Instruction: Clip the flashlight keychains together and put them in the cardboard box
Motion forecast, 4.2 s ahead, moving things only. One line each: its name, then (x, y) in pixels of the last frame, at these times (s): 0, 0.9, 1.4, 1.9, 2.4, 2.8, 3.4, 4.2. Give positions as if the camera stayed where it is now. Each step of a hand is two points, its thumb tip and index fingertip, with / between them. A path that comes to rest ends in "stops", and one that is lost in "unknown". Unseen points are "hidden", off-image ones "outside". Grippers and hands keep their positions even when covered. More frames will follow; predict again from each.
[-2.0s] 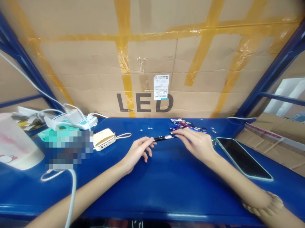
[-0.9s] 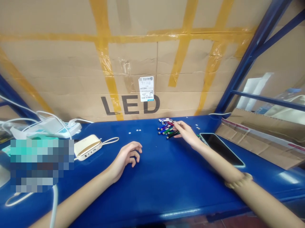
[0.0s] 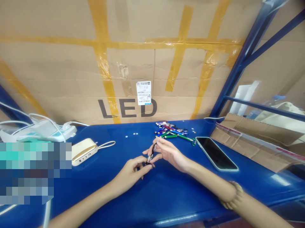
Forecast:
black flashlight keychain: (151, 154) (135, 158) (140, 161) (138, 154) (144, 151) (139, 152) (138, 152) (143, 170)
green flashlight keychain: (170, 136) (167, 138) (147, 155) (143, 154) (151, 162) (155, 162) (158, 142) (163, 137)
left hand: (152, 164)/(154, 164) (137, 147)/(138, 152) (142, 150)/(149, 149) (145, 152)/(150, 145) (148, 154)/(151, 146) (138, 147)/(142, 148) (132, 144)/(135, 149) (137, 145)/(147, 146)
right hand: (156, 141)/(153, 146) (168, 139)/(169, 138) (145, 157)/(143, 152) (143, 163)/(137, 145) (145, 155)/(138, 146) (144, 158)/(138, 145) (156, 138)/(153, 142) (159, 135)/(154, 135)

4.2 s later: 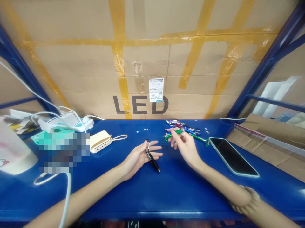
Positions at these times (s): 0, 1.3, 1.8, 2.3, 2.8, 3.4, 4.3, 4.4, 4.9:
black flashlight keychain: (154, 163) (154, 162) (155, 161) (161, 156) (160, 149) (161, 153) (161, 149) (161, 144) (164, 142)
green flashlight keychain: (175, 133) (159, 154) (163, 153) (167, 152) (168, 150) (175, 145) (198, 137) stops
left hand: (149, 140)/(158, 141) (147, 141)/(149, 145) (151, 143)/(152, 145) (156, 145)/(159, 145) (155, 145)/(154, 143) (150, 141)/(149, 137) (147, 140)/(150, 137) (147, 140)/(151, 138) (155, 144)/(156, 141)
right hand: (171, 131)/(166, 131) (167, 139)/(175, 127) (183, 130)/(195, 120) (159, 159)/(153, 150) (160, 153)/(156, 146) (171, 145)/(168, 143) (161, 152)/(159, 149) (163, 146)/(161, 144) (166, 141)/(160, 137)

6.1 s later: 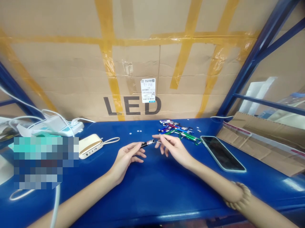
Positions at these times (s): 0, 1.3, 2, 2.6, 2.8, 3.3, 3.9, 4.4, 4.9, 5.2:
black flashlight keychain: (147, 144) (143, 158) (148, 156) (139, 156) (139, 158) (138, 158) (142, 156) (143, 156) (142, 156) (141, 154)
left hand: (143, 142)/(145, 143) (153, 158)/(155, 155) (150, 152)/(151, 158) (148, 152)/(144, 161) (147, 153)/(145, 161) (146, 151)/(143, 164) (147, 153)/(150, 157) (149, 154)/(154, 154) (148, 154)/(153, 152) (146, 152)/(150, 152)
right hand: (160, 137)/(151, 137) (156, 144)/(150, 143) (151, 152)/(143, 150) (151, 159)/(144, 149) (151, 158)/(144, 148) (150, 159)/(145, 151) (152, 155)/(150, 155) (154, 152)/(151, 153) (154, 151)/(151, 152) (154, 151)/(150, 150)

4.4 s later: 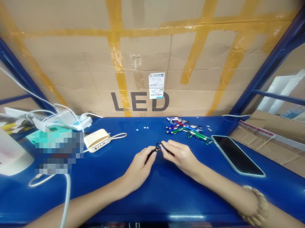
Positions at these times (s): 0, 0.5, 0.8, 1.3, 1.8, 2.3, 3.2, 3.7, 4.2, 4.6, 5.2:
black flashlight keychain: (151, 153) (151, 153) (149, 151) (147, 151) (145, 150) (144, 154) (149, 156) (150, 152) (150, 157) (145, 154) (144, 155)
green flashlight keychain: (200, 136) (200, 136) (200, 136) (200, 136) (200, 136) (197, 136) (160, 142) (157, 145) (154, 155) (149, 153) (148, 155)
left hand: (157, 152)/(162, 152) (157, 151)/(161, 150) (155, 150)/(159, 150) (154, 147)/(155, 155) (152, 144)/(155, 144) (151, 143)/(149, 143) (152, 142)/(157, 143) (152, 144)/(150, 139) (155, 143)/(156, 142) (147, 141)/(148, 139) (150, 141)/(153, 140)
right hand: (162, 150)/(159, 151) (163, 149)/(160, 150) (163, 149)/(159, 148) (160, 152)/(156, 149) (161, 150)/(157, 149) (194, 139)/(194, 137) (160, 145)/(159, 142) (156, 150)/(155, 144) (152, 157)/(151, 156) (161, 140)/(162, 134) (180, 134)/(177, 131)

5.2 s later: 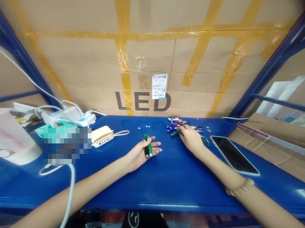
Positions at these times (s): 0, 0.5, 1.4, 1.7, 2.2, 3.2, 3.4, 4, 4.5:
black flashlight keychain: (146, 151) (143, 150) (151, 153) (149, 139) (154, 148) (146, 143) (143, 142) (144, 144) (145, 144)
green flashlight keychain: (150, 149) (146, 147) (155, 156) (153, 142) (158, 153) (150, 153) (147, 153) (148, 153) (149, 154)
green flashlight keychain: (177, 132) (167, 130) (160, 153) (156, 141) (161, 153) (152, 149) (149, 150) (150, 152) (151, 154)
blue flashlight keychain: (171, 130) hidden hidden hidden (172, 131) (155, 132) (161, 132) (159, 145) (160, 145)
left hand: (152, 138)/(155, 137) (150, 136)/(151, 138) (160, 139)/(164, 144) (161, 131)/(160, 132) (169, 142)/(168, 139) (146, 127)/(155, 133) (144, 125)/(153, 132) (156, 135)/(154, 130) (149, 130)/(155, 131)
right hand: (181, 133)/(178, 130) (172, 131)/(171, 130) (159, 138)/(157, 135) (161, 127)/(158, 124) (176, 131)/(171, 126) (160, 124)/(156, 125) (164, 125)/(162, 122) (156, 133)/(156, 132) (158, 132)/(157, 128)

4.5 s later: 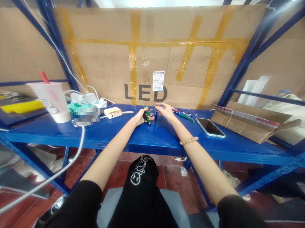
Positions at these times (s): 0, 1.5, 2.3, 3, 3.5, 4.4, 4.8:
left hand: (149, 107)/(154, 109) (151, 108)/(152, 105) (155, 110)/(156, 110) (150, 105)/(153, 108) (153, 106)/(156, 109) (155, 107)/(156, 111) (151, 105)/(152, 111)
right hand: (155, 107)/(155, 105) (155, 106)/(154, 106) (153, 110)/(153, 112) (156, 109)/(155, 108) (153, 112)/(152, 113) (151, 113)/(150, 113) (152, 112)/(153, 112)

